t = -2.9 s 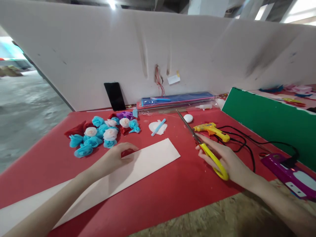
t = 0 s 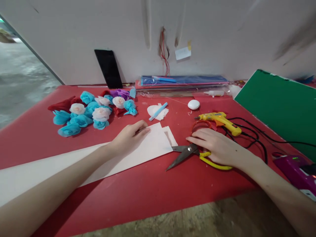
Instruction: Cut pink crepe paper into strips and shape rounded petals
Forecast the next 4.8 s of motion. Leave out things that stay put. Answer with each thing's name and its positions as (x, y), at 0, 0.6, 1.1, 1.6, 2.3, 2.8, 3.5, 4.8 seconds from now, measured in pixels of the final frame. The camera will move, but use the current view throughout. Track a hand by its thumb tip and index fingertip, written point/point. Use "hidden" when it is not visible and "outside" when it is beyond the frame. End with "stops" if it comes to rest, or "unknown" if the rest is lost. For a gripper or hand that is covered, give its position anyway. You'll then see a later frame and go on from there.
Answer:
scissors with red and yellow handles: (197, 150) (197, 147) (197, 147) (197, 145) (196, 146) (192, 147) (194, 147) (189, 149)
right hand: (209, 147)/(188, 142) (207, 144)/(188, 140) (207, 143)/(188, 140) (209, 140)/(191, 139) (208, 139)/(189, 137) (204, 141)/(185, 137) (204, 142)/(188, 141) (198, 142)/(184, 142)

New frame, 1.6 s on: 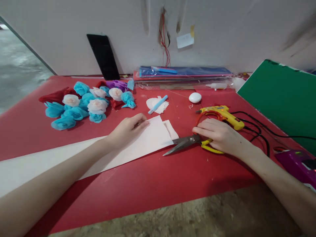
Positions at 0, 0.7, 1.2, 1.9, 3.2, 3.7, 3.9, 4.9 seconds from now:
scissors with red and yellow handles: (199, 140) (198, 141) (193, 142) (195, 141) (190, 143) (186, 144) (188, 144) (182, 145)
right hand: (211, 134)/(193, 133) (211, 133)/(190, 131) (206, 135)/(186, 131) (206, 136)/(189, 135) (200, 136)/(185, 136) (193, 143)/(181, 139) (193, 140)/(183, 140) (188, 143)/(178, 141)

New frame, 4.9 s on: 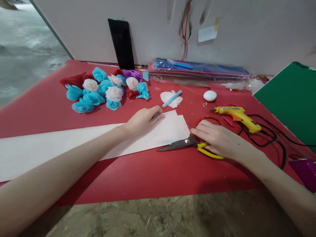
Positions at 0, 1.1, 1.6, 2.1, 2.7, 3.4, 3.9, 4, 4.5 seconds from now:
pale pink crepe paper sheet: (118, 142) (118, 142) (118, 142) (119, 143) (118, 143) (118, 143) (116, 141) (111, 142) (99, 144)
scissors with red and yellow handles: (196, 142) (193, 142) (189, 143) (190, 142) (186, 143) (186, 142) (185, 143) (186, 143) (190, 142)
left hand: (162, 116)/(158, 119) (162, 116)/(159, 119) (162, 116)/(159, 119) (163, 116)/(160, 119) (163, 116)/(160, 119) (162, 116)/(160, 119) (158, 115)/(154, 121) (150, 119)/(146, 122) (139, 121)/(138, 124)
right hand: (202, 140)/(192, 137) (200, 143)/(188, 137) (198, 142)/(189, 140) (199, 137)/(188, 138) (192, 144)/(187, 143) (194, 137)/(186, 140) (191, 143)/(188, 142) (192, 144)/(188, 142) (197, 141)/(188, 140)

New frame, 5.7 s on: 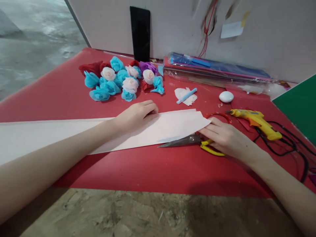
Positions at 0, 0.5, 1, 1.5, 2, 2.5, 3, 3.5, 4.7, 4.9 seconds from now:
pale pink crepe paper sheet: (121, 135) (119, 135) (118, 135) (116, 135) (114, 135) (114, 135) (113, 135) (112, 135) (110, 135) (109, 135)
scissors with red and yellow handles: (199, 140) (202, 139) (202, 139) (200, 140) (192, 140) (191, 141) (192, 143) stops
right hand: (207, 133)/(195, 132) (209, 136)/(198, 131) (210, 136)/(199, 132) (206, 141)/(195, 133) (200, 141)/(189, 133) (200, 138)/(188, 132) (201, 138)/(190, 136) (199, 145)/(188, 139) (197, 142)/(186, 138) (198, 145)/(187, 138)

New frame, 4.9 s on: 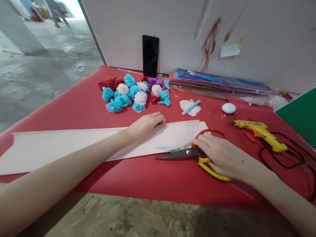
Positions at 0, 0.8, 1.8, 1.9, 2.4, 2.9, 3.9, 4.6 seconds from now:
pale pink crepe paper sheet: (122, 144) (121, 144) (121, 144) (123, 144) (125, 144) (141, 145) stops
scissors with red and yellow handles: (197, 153) (185, 152) (189, 152) (189, 152) (190, 154) (211, 155) (201, 154) (206, 157)
left hand: (164, 124)/(163, 127) (164, 124)/(163, 127) (164, 125)/(162, 127) (164, 125)/(161, 127) (144, 126)/(143, 129) (163, 126)/(163, 130) stops
right hand: (204, 155)/(192, 148) (193, 153)/(183, 148) (197, 152)/(188, 149) (196, 152)/(187, 149) (196, 154)/(188, 149) (220, 155)/(206, 149) (210, 151)/(197, 147) (212, 155)/(201, 149)

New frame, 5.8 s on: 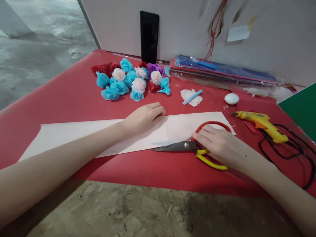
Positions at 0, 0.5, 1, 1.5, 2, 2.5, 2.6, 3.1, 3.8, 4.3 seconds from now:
pale pink crepe paper sheet: (138, 135) (138, 135) (137, 135) (137, 135) (137, 135) (135, 135) (136, 135) (136, 135) (151, 132) (149, 132)
scissors with red and yellow handles: (195, 146) (197, 147) (188, 146) (192, 149) (185, 149) (178, 149) (179, 149) (185, 151) (196, 152) (194, 149)
left hand: (164, 115)/(163, 118) (164, 116)/(163, 119) (164, 116)/(163, 119) (164, 116)/(163, 118) (164, 116)/(163, 119) (164, 115)/(163, 119) (165, 115)/(163, 119) (165, 115)/(163, 119) (162, 114)/(162, 118) (141, 117)/(141, 121)
right hand: (202, 140)/(193, 138) (206, 145)/(194, 140) (195, 142)/(186, 139) (202, 146)/(191, 144) (194, 147)/(184, 143) (184, 141)/(179, 142) (186, 141)/(181, 143) (194, 150)/(185, 146) (208, 153)/(194, 145) (205, 149)/(192, 143)

